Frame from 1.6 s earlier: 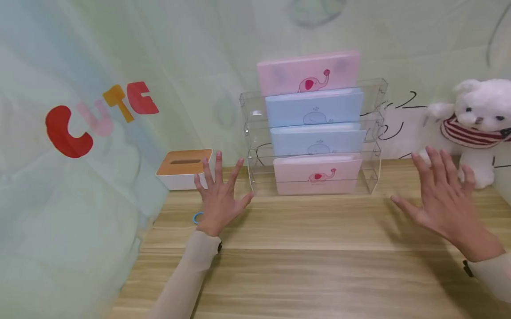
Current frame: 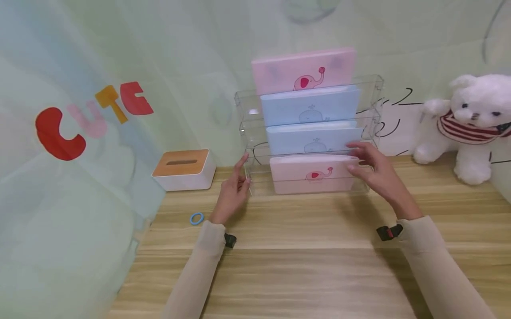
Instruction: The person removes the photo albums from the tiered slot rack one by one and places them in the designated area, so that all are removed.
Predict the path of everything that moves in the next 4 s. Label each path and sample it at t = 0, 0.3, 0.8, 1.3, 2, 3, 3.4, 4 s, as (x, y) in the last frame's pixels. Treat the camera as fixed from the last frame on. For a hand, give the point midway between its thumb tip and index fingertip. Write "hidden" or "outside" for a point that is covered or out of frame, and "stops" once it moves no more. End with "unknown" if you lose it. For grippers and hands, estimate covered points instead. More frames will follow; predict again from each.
pink elephant photo album: (314, 174) (314, 174) (314, 174) (313, 170) (312, 163) (303, 179) (297, 196) (295, 207)
right hand: (335, 155) (327, 160) (328, 161) (330, 157) (334, 150) (324, 158) (314, 171) (307, 181)

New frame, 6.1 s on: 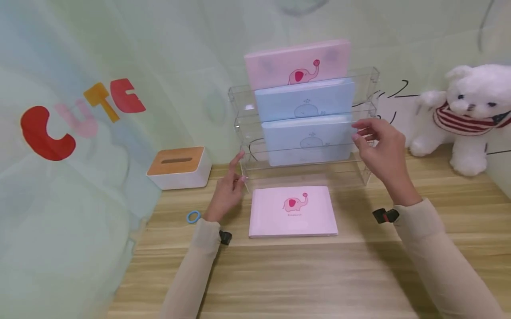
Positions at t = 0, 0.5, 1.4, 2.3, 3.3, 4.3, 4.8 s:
blue whale photo album: (310, 141) (309, 141) (310, 142) (319, 128) (363, 138) (385, 182) (387, 190)
right hand: (343, 131) (332, 125) (322, 125) (335, 110) (389, 118) (407, 153) (404, 157)

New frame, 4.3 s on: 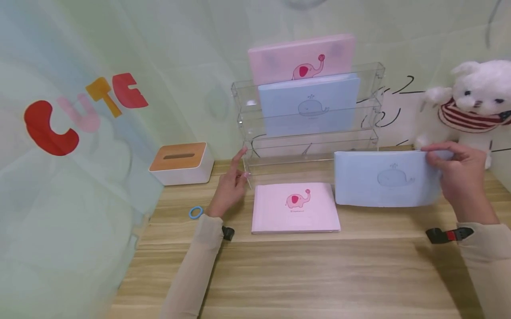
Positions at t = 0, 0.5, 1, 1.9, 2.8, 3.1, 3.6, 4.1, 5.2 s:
blue whale photo album: (389, 179) (391, 188) (387, 194) (383, 203) (376, 204) stops

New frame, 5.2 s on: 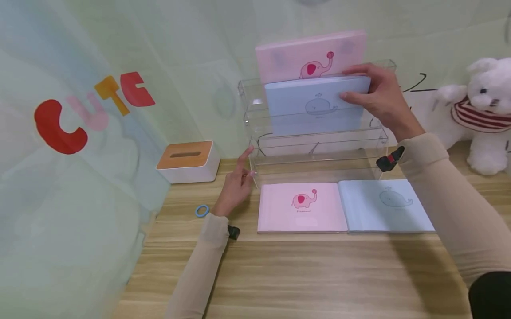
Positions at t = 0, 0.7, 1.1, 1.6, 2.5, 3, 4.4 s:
blue whale photo album: (317, 105) (317, 107) (319, 102) (319, 89) (323, 122) (326, 144) (311, 218)
right hand: (331, 86) (328, 88) (331, 85) (336, 75) (343, 103) (346, 124) (325, 193)

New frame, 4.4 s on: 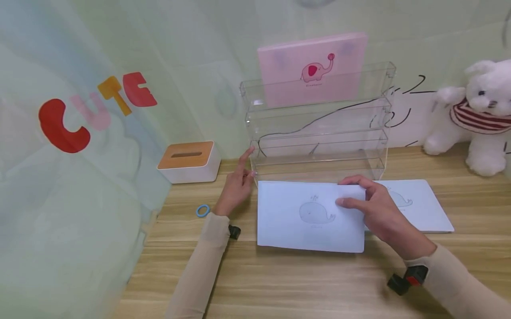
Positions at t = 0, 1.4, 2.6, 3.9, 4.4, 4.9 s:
blue whale photo album: (311, 217) (308, 251) (307, 265) stops
right hand: (325, 193) (314, 222) (317, 235) (334, 185) (336, 159) (342, 134)

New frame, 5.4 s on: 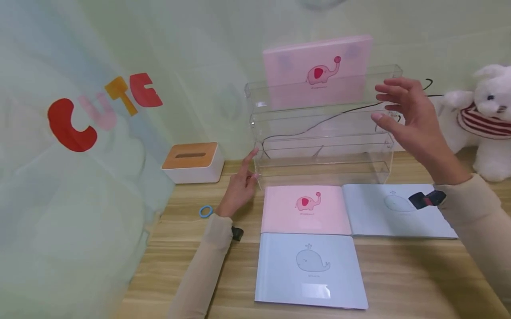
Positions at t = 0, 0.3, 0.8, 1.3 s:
right hand: (365, 99) (364, 77) (354, 52) (347, 48)

